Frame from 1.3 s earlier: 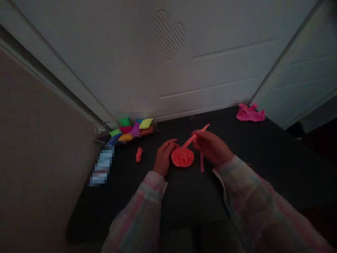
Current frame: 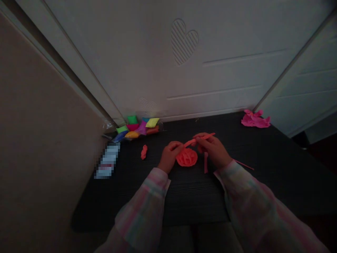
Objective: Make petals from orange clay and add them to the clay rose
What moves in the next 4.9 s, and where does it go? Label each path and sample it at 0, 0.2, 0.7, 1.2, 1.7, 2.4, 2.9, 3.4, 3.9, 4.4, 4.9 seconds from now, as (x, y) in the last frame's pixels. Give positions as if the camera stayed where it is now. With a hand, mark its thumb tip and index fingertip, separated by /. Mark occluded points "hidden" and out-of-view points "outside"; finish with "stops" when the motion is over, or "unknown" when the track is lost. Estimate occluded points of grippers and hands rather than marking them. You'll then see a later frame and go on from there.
left hand: (184, 147)/(185, 148) (183, 146)/(184, 147) (182, 145)/(181, 148) (183, 148)/(183, 149) (186, 153)/(181, 157) (186, 157)/(184, 157) (183, 148)/(185, 143) (188, 153)/(188, 148) (184, 149)/(186, 146) (183, 149)/(187, 151) (184, 151)/(185, 152)
right hand: (195, 138)/(193, 138) (197, 136)/(195, 137) (199, 135)/(198, 135) (202, 135)/(199, 134) (198, 138)/(195, 137) (196, 141)/(192, 139) (197, 139)/(193, 139) (194, 143)/(194, 139) (194, 143)/(195, 140) (198, 141)/(197, 137) (195, 142)/(195, 134)

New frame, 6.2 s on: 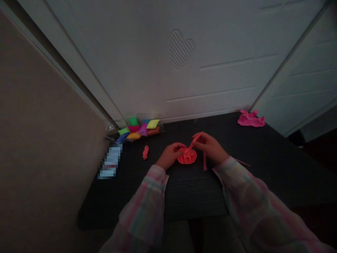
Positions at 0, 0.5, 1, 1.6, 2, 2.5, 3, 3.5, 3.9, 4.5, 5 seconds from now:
flat orange clay strip: (194, 141) (190, 148) (187, 151) (188, 151) (187, 151) hidden hidden hidden hidden hidden hidden
left hand: (185, 153)/(186, 148) (185, 153)/(187, 148) (185, 153)/(187, 149) (183, 153)/(189, 152) (187, 157)/(190, 152) (181, 146)/(183, 142) (183, 151)/(184, 150) (180, 150)/(183, 148) (181, 153)/(185, 152) (181, 153)/(183, 152) (183, 153)/(183, 154)
right hand: (192, 143)/(193, 138) (188, 151)/(189, 150) (187, 155)/(185, 155) (190, 157)/(191, 156) (192, 155)/(191, 156) (195, 148)/(192, 146) (191, 150)/(191, 149) (190, 149)/(190, 152) (186, 150)/(187, 152) stops

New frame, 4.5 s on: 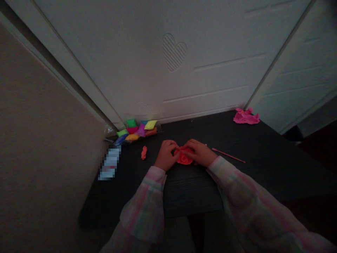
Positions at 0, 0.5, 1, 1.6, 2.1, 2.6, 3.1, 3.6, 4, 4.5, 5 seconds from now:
orange clay rose: (185, 157) (185, 157) (184, 158) (184, 158) (183, 157) (184, 157) (184, 158) (184, 158) (184, 148) stops
left hand: (178, 153)/(180, 151) (180, 153)/(180, 154) (181, 155)/(180, 148) (178, 151)/(178, 151) (179, 149)/(179, 150) (181, 151)/(182, 154) (182, 151)/(182, 149) (179, 149)/(181, 146) (173, 143)/(172, 137) (181, 151)/(174, 136) (185, 155)/(179, 138)
right hand: (184, 152)/(182, 151) (185, 150)/(184, 151) (184, 151)/(182, 152) (184, 150)/(182, 152) (184, 150)/(184, 152) (185, 151)/(185, 152) (184, 151)/(183, 150) (184, 151)/(182, 152) (188, 142)/(187, 140) (192, 139)/(189, 139) (186, 148)/(183, 145)

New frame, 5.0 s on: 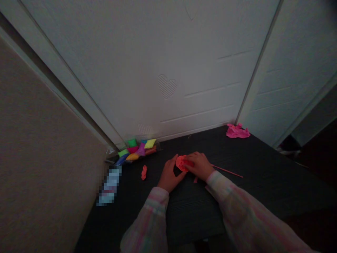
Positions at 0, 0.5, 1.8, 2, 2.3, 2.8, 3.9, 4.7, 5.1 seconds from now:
orange clay lump: (144, 172) (144, 172) (151, 169) (162, 177) (170, 186) (170, 185) (166, 180) (159, 177) (148, 169)
pink plastic clay knife: (196, 179) (196, 179) (200, 160) (201, 160) (201, 166) stops
left hand: (185, 172)/(178, 155) (182, 171)/(176, 153) (154, 167)/(155, 165) (166, 172)/(167, 173) (175, 179)/(173, 183) (173, 177)/(172, 182) (172, 176)/(170, 178) (160, 171)/(159, 167) (152, 169)/(150, 164)
right hand: (185, 165)/(182, 161) (188, 156)/(188, 153) (193, 166)/(193, 160) (191, 165)/(190, 166) (174, 190)/(169, 180) (172, 182)/(171, 182) (172, 179)/(170, 181) (178, 181)/(172, 182) (178, 182)/(171, 184)

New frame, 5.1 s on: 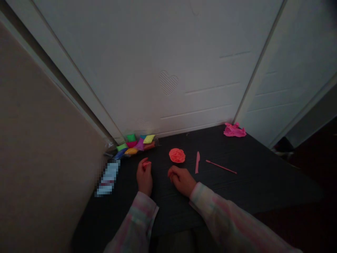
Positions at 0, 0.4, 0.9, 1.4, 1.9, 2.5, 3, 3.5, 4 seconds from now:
small orange clay piece: (171, 176) (173, 167) (179, 165) (172, 174) (170, 175) (167, 171) (168, 173) (165, 189) (164, 184)
left hand: (150, 164)/(148, 159) (155, 166)/(154, 162) (152, 164)/(149, 157) (173, 175)/(175, 170) (170, 175)/(169, 171) (167, 172)/(165, 169) (168, 175)/(165, 172) (157, 165)/(157, 166) (162, 169)/(162, 165)
right hand: (175, 177)/(168, 179) (177, 169)/(169, 166) (175, 164)/(178, 168) (170, 174)/(169, 168) (168, 176)/(169, 173) (165, 172)/(165, 169) (168, 177)/(166, 175) (166, 191)/(164, 191) (163, 185)/(167, 186)

